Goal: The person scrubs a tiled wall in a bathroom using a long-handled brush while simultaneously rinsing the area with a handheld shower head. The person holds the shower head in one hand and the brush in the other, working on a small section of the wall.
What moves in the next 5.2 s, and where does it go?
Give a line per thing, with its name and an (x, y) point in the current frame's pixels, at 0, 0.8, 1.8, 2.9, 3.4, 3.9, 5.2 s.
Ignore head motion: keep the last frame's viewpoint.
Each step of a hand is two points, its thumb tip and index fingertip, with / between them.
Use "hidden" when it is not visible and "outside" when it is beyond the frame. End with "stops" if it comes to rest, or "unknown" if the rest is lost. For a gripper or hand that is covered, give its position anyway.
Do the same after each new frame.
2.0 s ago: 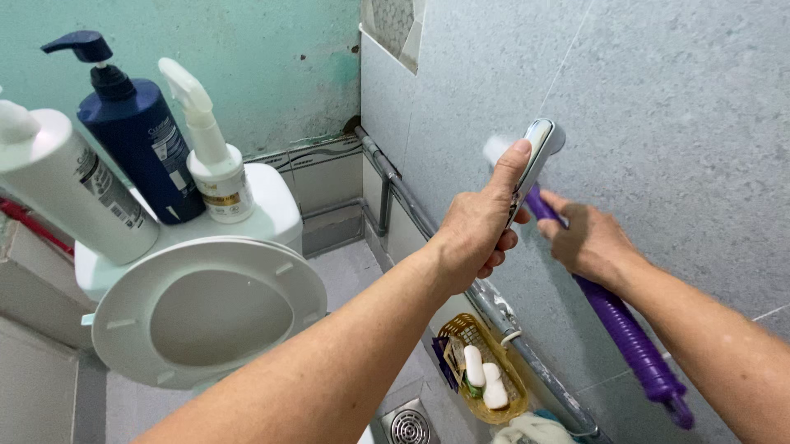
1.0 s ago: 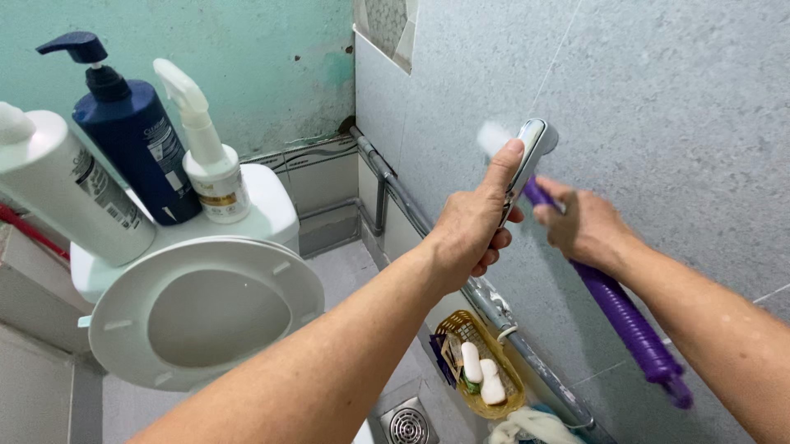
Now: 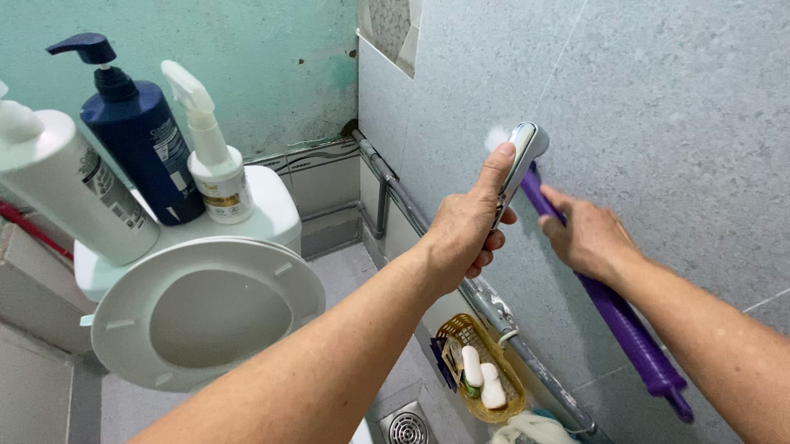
chrome handheld sprayer: (513, 170) (508, 170) (457, 134) (501, 159) (530, 152) (517, 102) (525, 171)
purple long-handled scrub brush: (585, 269) (586, 277) (570, 244) (579, 271) (608, 248) (602, 231) (592, 272)
left hand: (502, 153)/(511, 222) (497, 152)/(506, 221) (441, 112)/(467, 180) (490, 138)/(497, 212) (521, 134)/(524, 209) (503, 88)/(517, 160) (516, 151)/(520, 223)
right hand: (544, 218)/(547, 186) (547, 231)/(542, 202) (522, 208)/(513, 185) (541, 225)/(545, 193) (591, 208)/(608, 165) (577, 184)/(590, 142) (562, 231)/(564, 193)

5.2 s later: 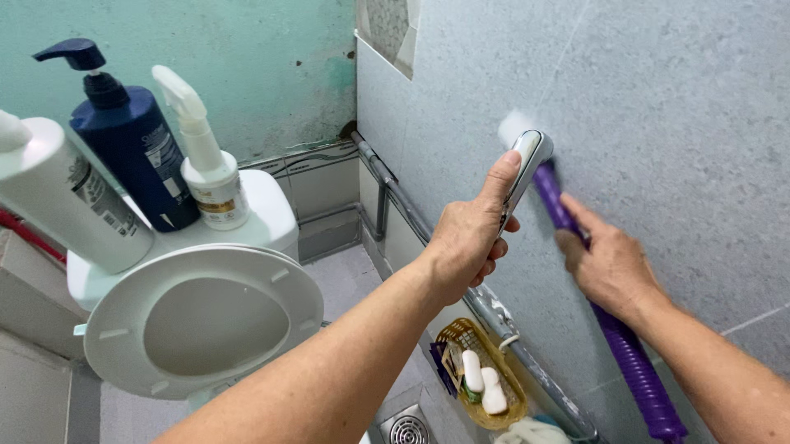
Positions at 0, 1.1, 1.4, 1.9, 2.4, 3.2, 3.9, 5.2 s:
chrome handheld sprayer: (520, 178) (511, 148) (510, 138) (491, 104) (470, 77) (457, 53) (457, 67) (507, 123)
purple long-handled scrub brush: (590, 279) (589, 270) (587, 254) (588, 227) (581, 144) (557, 125) (559, 140) (603, 206)
left hand: (509, 159)/(516, 230) (498, 132)/(510, 205) (496, 120)/(509, 195) (476, 89)/(497, 159) (455, 61)/(482, 130) (442, 31)/(470, 108) (440, 46)/(471, 121) (494, 104)/(511, 177)
right hand: (559, 237)/(562, 198) (552, 219)/(557, 180) (556, 204)/(557, 164) (554, 177)/(545, 144) (564, 105)/(573, 60) (534, 92)/(538, 53) (535, 99)/(545, 54) (586, 163)/(610, 115)

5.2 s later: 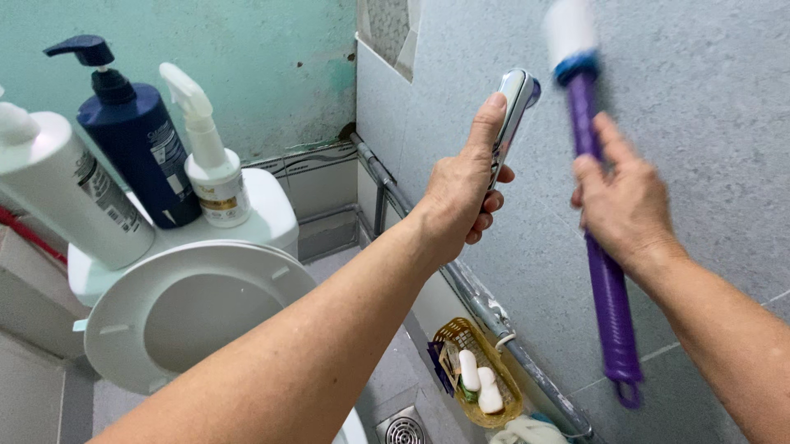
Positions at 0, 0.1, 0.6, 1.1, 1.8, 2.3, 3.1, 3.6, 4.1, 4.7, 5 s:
chrome handheld sprayer: (507, 123) (514, 125) (530, 135) (530, 153) (535, 161) (543, 166) (538, 168) (536, 168) (540, 162) stops
purple long-handled scrub brush: (599, 206) (593, 251) (610, 228) (595, 274) (605, 305) (604, 260) (611, 246) (612, 287) (612, 303) (607, 254) (608, 300)
left hand: (495, 104)/(510, 177) (501, 104)/(514, 182) (518, 120)/(526, 192) (518, 134)/(526, 209) (525, 143)/(532, 217) (533, 147)/(536, 220) (527, 150)/(532, 222) (525, 148)/(532, 221) stops
right hand: (583, 165)/(606, 118) (566, 198)/(572, 160) (591, 190)/(611, 145) (550, 216)/(559, 192) (548, 250)/(549, 214) (580, 219)/(587, 185) (588, 211)/(597, 173) (571, 238)/(570, 203) (550, 237)/(549, 195) (575, 206)/(580, 166) (554, 242)/(557, 211)

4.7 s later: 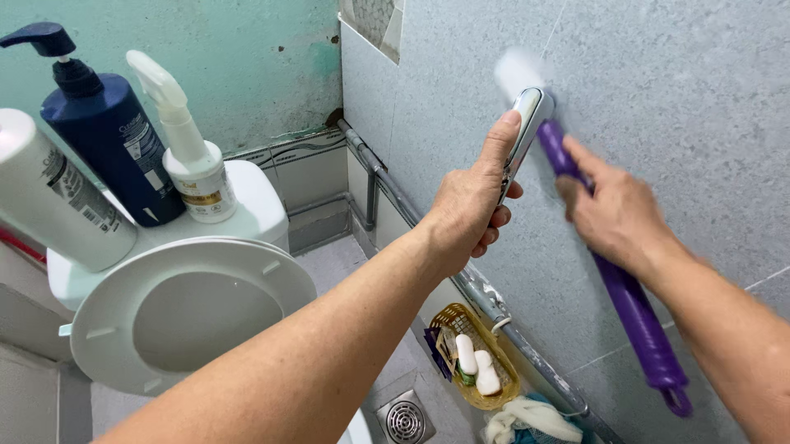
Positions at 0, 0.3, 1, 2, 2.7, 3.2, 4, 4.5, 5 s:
chrome handheld sprayer: (520, 141) (522, 140) (515, 148) (513, 143) (512, 141) (506, 143) (511, 142) (509, 145) (504, 139)
purple long-handled scrub brush: (597, 232) (599, 278) (590, 195) (588, 203) (586, 281) (587, 278) (586, 190) (578, 216) (573, 217)
right hand: (564, 185)/(569, 144) (544, 223)/(546, 191) (563, 156)/(570, 113) (558, 163)/(557, 130) (533, 228)/(538, 201) (535, 230)/(529, 203) (561, 152)/(565, 113) (550, 171)/(559, 142) (542, 169)/(544, 138)

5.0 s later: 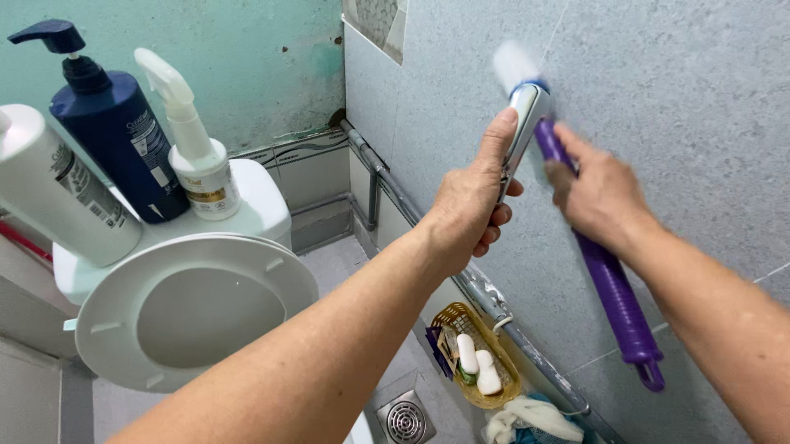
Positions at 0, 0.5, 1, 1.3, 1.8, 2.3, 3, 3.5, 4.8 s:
chrome handheld sprayer: (516, 136) (519, 137) (526, 132) (521, 115) (514, 113) (508, 118) (517, 122) (520, 124) (441, 91)
purple long-handled scrub brush: (583, 216) (591, 205) (594, 200) (599, 264) (594, 247) (588, 230) (597, 264) (594, 261) (569, 185)
left hand: (507, 117)/(520, 193) (507, 119)/(521, 194) (512, 112)/(527, 189) (507, 98)/(524, 175) (500, 94)/(517, 171) (496, 100)/(515, 176) (504, 106)/(520, 182) (505, 106)/(526, 184) (425, 69)/(454, 143)
right hand: (552, 167)/(555, 136) (564, 157)/(564, 119) (572, 161)/(580, 124) (548, 212)/(551, 178) (559, 195)/(549, 166) (554, 183)/(551, 148) (544, 215)/(540, 185) (534, 206)/(535, 177) (521, 148)/(514, 120)

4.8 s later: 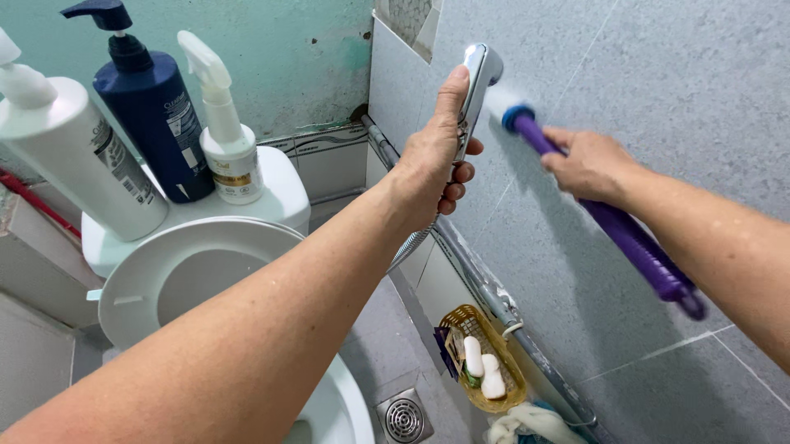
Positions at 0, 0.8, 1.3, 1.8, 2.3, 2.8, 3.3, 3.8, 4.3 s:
chrome handheld sprayer: (470, 99) (494, 108) (510, 117) (518, 123) (524, 126) (543, 154) (547, 165) (501, 189) (477, 201)
purple long-handled scrub brush: (590, 200) (592, 212) (592, 191) (595, 227) (592, 233) (593, 215) (607, 263) (609, 244) (611, 223)
left hand: (456, 76)/(477, 151) (481, 87)/(495, 165) (501, 99)/(513, 173) (506, 102)/(518, 180) (511, 109)/(522, 182) (534, 131)/(532, 212) (540, 144)/(536, 223) (494, 170)/(494, 242) (471, 181)/(478, 250)
right hand: (544, 160)/(538, 131) (555, 168)/(554, 136) (573, 160)/(586, 119) (557, 177)/(563, 140) (556, 188)/(552, 165) (569, 173)/(574, 133) (556, 198)/(557, 161) (571, 187)/(583, 144) (588, 183)/(595, 138)

